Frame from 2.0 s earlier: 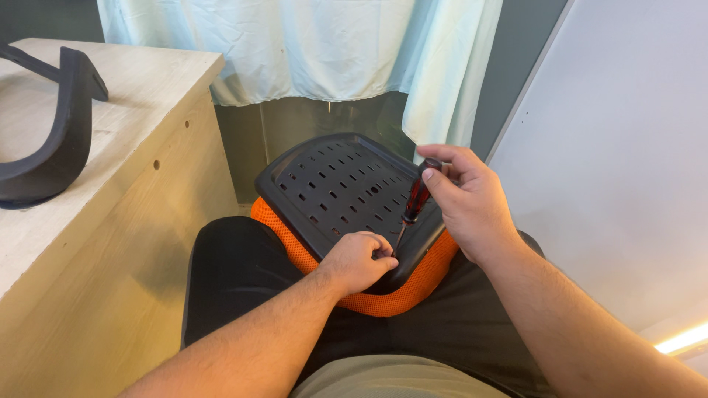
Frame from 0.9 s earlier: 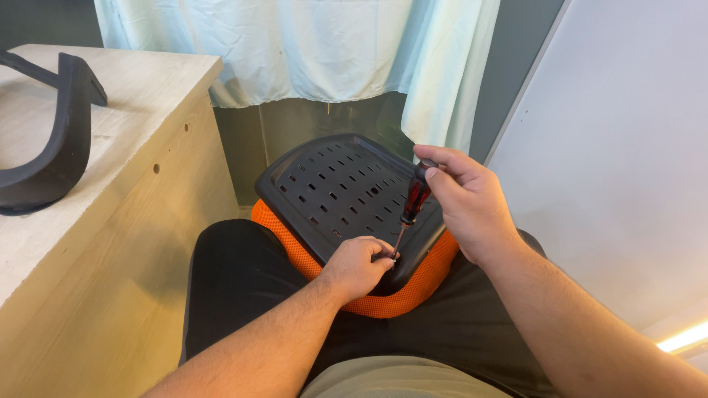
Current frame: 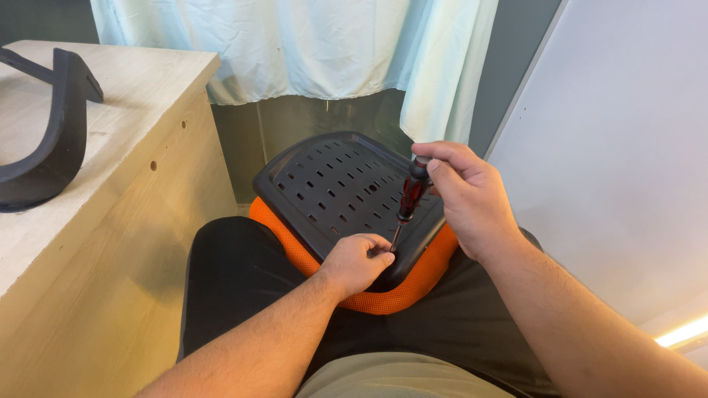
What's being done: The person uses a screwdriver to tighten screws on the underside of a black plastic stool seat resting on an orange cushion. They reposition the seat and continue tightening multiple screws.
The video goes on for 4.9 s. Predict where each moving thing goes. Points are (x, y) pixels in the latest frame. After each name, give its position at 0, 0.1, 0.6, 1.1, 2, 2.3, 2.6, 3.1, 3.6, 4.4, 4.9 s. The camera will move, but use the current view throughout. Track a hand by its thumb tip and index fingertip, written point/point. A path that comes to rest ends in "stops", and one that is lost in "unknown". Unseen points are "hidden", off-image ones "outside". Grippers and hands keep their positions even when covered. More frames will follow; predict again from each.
right hand: (433, 163)/(418, 152) (424, 164)/(417, 153) (435, 161)/(417, 149) (431, 162)/(416, 148) (435, 159)/(423, 145) (433, 158)/(422, 151) (427, 160)/(416, 145) (417, 161)/(401, 150) (417, 170)/(405, 143) (408, 172)/(401, 153) (421, 161)/(403, 139)

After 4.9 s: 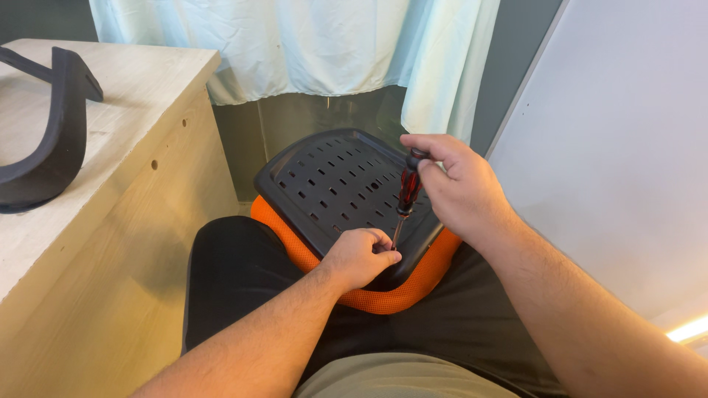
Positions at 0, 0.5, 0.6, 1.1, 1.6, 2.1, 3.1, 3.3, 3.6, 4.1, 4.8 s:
red and black screwdriver: (407, 195) (407, 193) (407, 192) (400, 194) (402, 195) (399, 191) (404, 177) (413, 210) (415, 219) (411, 224) (403, 231)
small metal screw: (394, 250) (394, 250) (395, 248) (393, 248) (394, 253) (393, 249) (364, 258) (363, 264) (364, 267) (361, 263) (363, 258)
left hand: (394, 258)/(387, 252) (395, 259)/(399, 254) (395, 259)/(390, 249) (396, 258)/(390, 248) (394, 257)/(399, 251) (393, 258)/(393, 253) (362, 254)/(361, 249) (348, 254)/(355, 247) (362, 266)/(356, 260) (362, 264)/(359, 257) (356, 262)/(353, 255)
right hand: (422, 159)/(404, 137) (413, 167)/(408, 146) (418, 154)/(403, 127) (408, 165)/(394, 141) (403, 169)/(398, 149) (406, 165)/(401, 133) (410, 171)/(419, 136) (422, 199)/(434, 181) (424, 209)/(437, 189) (421, 213)/(431, 196) (410, 225)/(415, 212)

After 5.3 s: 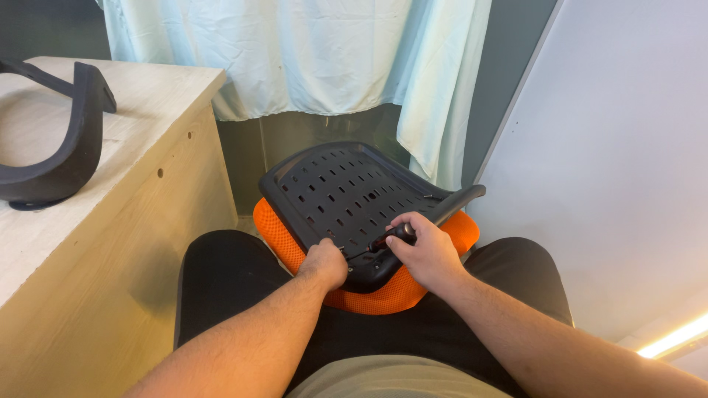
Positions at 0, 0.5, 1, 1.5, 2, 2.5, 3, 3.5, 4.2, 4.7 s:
red and black screwdriver: (382, 242) (353, 229) (403, 197) (414, 198) (406, 207) (403, 201) (404, 202) (393, 204) (389, 210) (386, 214)
black perforated plastic seat: (356, 205) (360, 188) (349, 179) (354, 180) (374, 187) (376, 177) (379, 180) (382, 184) (386, 193) (387, 193)
orange mesh cushion: (364, 251) (370, 244) (358, 233) (369, 231) (380, 239) (373, 235) (366, 239) stops
small metal screw: (348, 269) (366, 256) (387, 239) (375, 238) (340, 230) (319, 212) (361, 219) (341, 210) (378, 227) hidden
left hand: (335, 265)/(327, 251) (318, 221)/(322, 225) (383, 242)/(385, 232) (362, 251)/(368, 231) (334, 241)/(333, 228) (316, 217)/(317, 211) (356, 218)/(358, 219) (335, 209)/(338, 212) (374, 233)/(373, 223) (377, 231)/(374, 210)
right hand: (389, 240)/(394, 229) (361, 230)/(363, 215) (418, 193)/(424, 185) (427, 192)/(435, 183) (422, 206)/(429, 197) (414, 200)/(424, 191) (417, 198)/(423, 192) (401, 200)/(406, 194) (395, 212)/(395, 202) (376, 223)/(380, 206)

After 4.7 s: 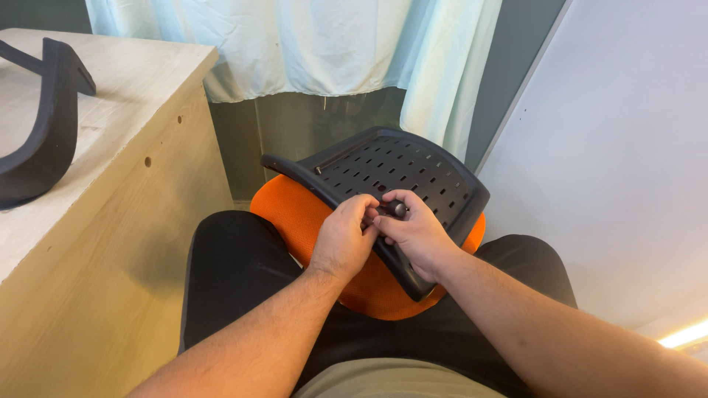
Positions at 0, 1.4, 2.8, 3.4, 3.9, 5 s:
red and black screwdriver: (387, 208) (388, 219) (377, 217) stops
small metal screw: hidden (381, 240) (400, 260) stops
left hand: (377, 226)/(375, 204) (357, 220)/(340, 203) (378, 227)/(380, 212) stops
right hand: (376, 218)/(381, 199) (390, 235)/(389, 217) (408, 281)/(401, 276) (403, 281)/(406, 279) (410, 277)/(407, 277) (401, 270)/(410, 279)

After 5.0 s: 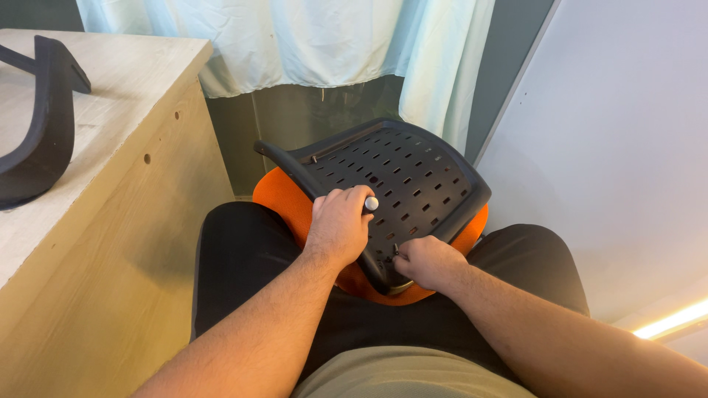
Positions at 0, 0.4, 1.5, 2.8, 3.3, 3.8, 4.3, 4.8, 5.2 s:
red and black screwdriver: (368, 205) (377, 202) (429, 215) (430, 215) (420, 210) stops
small metal screw: (396, 250) (397, 265) (390, 261) hidden hidden (391, 268) stops
left hand: (370, 215)/(372, 201) (373, 214)/(376, 182) (385, 270)/(369, 259) (388, 268)/(375, 263) (392, 272)/(377, 264) (411, 250)/(403, 229) (415, 226)/(411, 216) (415, 232)/(407, 203) (413, 225)/(412, 216)
right hand: (398, 260)/(407, 268) (399, 223)/(389, 195) (437, 191)/(444, 179) (440, 191)/(446, 180) (431, 193)/(435, 171) (427, 190)/(423, 172) (437, 176)/(419, 165) (426, 176)/(419, 177) (430, 180)/(426, 177)

